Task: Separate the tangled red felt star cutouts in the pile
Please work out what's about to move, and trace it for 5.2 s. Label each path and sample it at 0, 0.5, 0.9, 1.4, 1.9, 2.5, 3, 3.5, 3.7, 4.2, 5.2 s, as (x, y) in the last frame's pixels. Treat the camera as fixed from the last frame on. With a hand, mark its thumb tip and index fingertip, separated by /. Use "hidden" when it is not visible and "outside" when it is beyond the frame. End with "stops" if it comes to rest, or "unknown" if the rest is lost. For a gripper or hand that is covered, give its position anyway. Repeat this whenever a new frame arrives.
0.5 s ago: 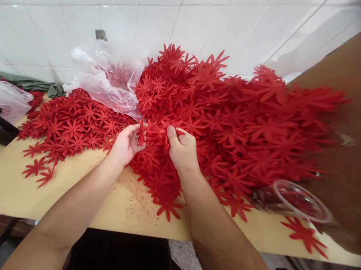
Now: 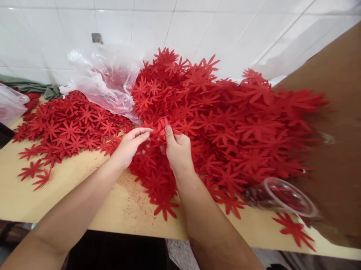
stack of red felt star cutouts: (161, 130) (156, 132) (159, 133) (156, 132) (158, 132) (150, 133) (148, 130) (149, 130) (153, 130) (156, 130) (161, 131)
left hand: (151, 135)/(153, 133) (151, 137)/(152, 134) (153, 139)/(152, 139) (151, 137)/(149, 136) (143, 131)/(140, 133) (147, 133)/(145, 130) (150, 134)/(148, 131) (151, 133)/(148, 141) (154, 137)/(153, 140) (158, 138)/(150, 147) (156, 142)/(156, 129)
right hand: (166, 126)/(164, 141) (158, 130)/(159, 131) (167, 127)/(169, 139) (167, 126)/(170, 133) (186, 118)/(189, 136) (164, 127)/(162, 142) (150, 136)/(152, 127) (149, 137)/(151, 134) (154, 132)/(156, 131) (166, 127)/(168, 134) (170, 130)/(173, 123)

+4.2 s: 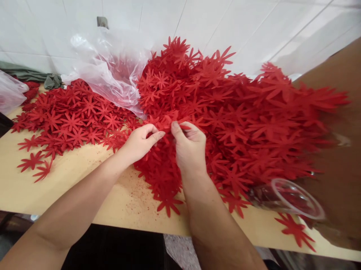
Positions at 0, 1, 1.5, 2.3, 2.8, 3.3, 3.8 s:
stack of red felt star cutouts: (165, 124) (169, 126) (154, 126) (159, 124) (162, 123) (164, 124) (153, 121)
left hand: (166, 132)/(156, 141) (163, 136)/(163, 123) (155, 131)/(157, 126) (146, 125)/(143, 123) (166, 132)/(163, 131) (163, 130)/(162, 128) (147, 119)/(144, 125)
right hand: (176, 121)/(177, 129) (179, 125)/(182, 117) (153, 133)/(155, 125) (168, 126)/(171, 126) (166, 126)/(167, 128) (163, 128)/(165, 128) (161, 128)/(162, 127)

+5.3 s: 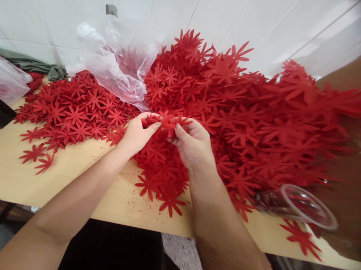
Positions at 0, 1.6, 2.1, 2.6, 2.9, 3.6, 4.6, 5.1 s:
stack of red felt star cutouts: (169, 122) (164, 123) (162, 119) (150, 117) (146, 115) (142, 115) (154, 110) (139, 109)
left hand: (161, 124)/(159, 121) (162, 118)/(154, 130) (157, 124)/(153, 121) (146, 117)/(144, 119) (149, 121)/(147, 113) (145, 110)/(148, 109) (147, 114)/(145, 109) (135, 110)/(136, 112)
right hand: (175, 123)/(178, 123) (156, 127)/(160, 126) (173, 108)/(179, 105) (166, 106)/(175, 95) (149, 114)/(151, 106) (173, 102)/(183, 88) (159, 108)/(158, 108) (143, 122)/(145, 113)

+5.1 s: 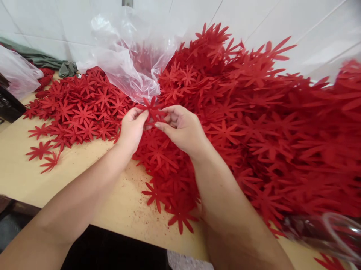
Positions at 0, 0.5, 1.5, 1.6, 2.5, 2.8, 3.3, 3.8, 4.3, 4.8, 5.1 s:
stack of red felt star cutouts: (152, 110) (154, 111) (170, 111) (167, 112) (164, 113) (168, 111) (191, 108) (169, 111) (163, 112) (157, 116) (159, 115)
left hand: (147, 111)/(147, 113) (155, 112)/(153, 116) (168, 118)/(167, 112) (170, 117)/(169, 116) (161, 116)/(152, 126) (161, 112)/(153, 124) (154, 111)/(150, 119) (164, 117)/(163, 116) (161, 116)/(159, 119) (154, 118)/(153, 124) (158, 116)/(152, 126)
right hand: (155, 124)/(158, 115) (180, 107)/(177, 108) (168, 109)/(171, 117) (164, 109)/(172, 122) (155, 116)/(159, 114) (176, 104)/(181, 110) (184, 95)/(187, 117) (178, 99)/(180, 126) (171, 107)/(170, 104) (154, 121)/(155, 120) (158, 113)/(160, 119)

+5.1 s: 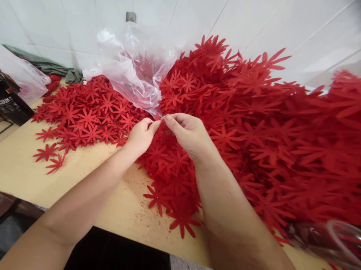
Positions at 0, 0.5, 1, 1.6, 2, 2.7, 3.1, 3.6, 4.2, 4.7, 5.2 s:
stack of red felt star cutouts: hidden hidden hidden hidden (120, 113) (155, 116) (163, 116) (159, 123) (165, 120) (165, 116) (163, 119)
left hand: (160, 120)/(154, 131) (168, 124)/(164, 127) (166, 119)/(160, 127) (161, 133)/(164, 123) (128, 125)/(130, 113) (152, 119)/(154, 119) (161, 114)/(169, 123) (154, 111)/(157, 130) (163, 116)/(165, 124) (164, 124)/(170, 112) (154, 118)/(157, 118)
right hand: (160, 118)/(162, 123) (169, 116)/(172, 119) (205, 110)/(209, 109) (211, 112)/(214, 106) (204, 113)/(204, 105) (155, 120)/(155, 112) (165, 115)/(157, 121) (156, 126)/(157, 123) (166, 115)/(168, 130) (171, 117)/(166, 119) (169, 115)/(174, 115)

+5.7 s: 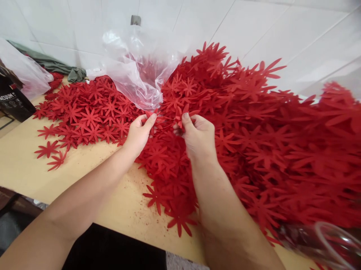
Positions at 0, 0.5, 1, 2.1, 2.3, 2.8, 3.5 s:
stack of red felt star cutouts: (172, 121) (177, 120) (165, 120) (172, 125) (171, 126) (163, 121) (165, 123)
left hand: (155, 115)/(155, 121) (156, 110)/(155, 117) (172, 122)/(167, 119) (169, 130)/(170, 120) (169, 130)/(167, 126) (161, 126)/(159, 123) (165, 127)/(163, 124)
right hand: (182, 110)/(181, 122) (176, 112)/(181, 127) (170, 116)/(168, 131) (174, 116)/(174, 129) (162, 125)/(162, 132) (192, 111)/(199, 108) (169, 118)/(172, 119)

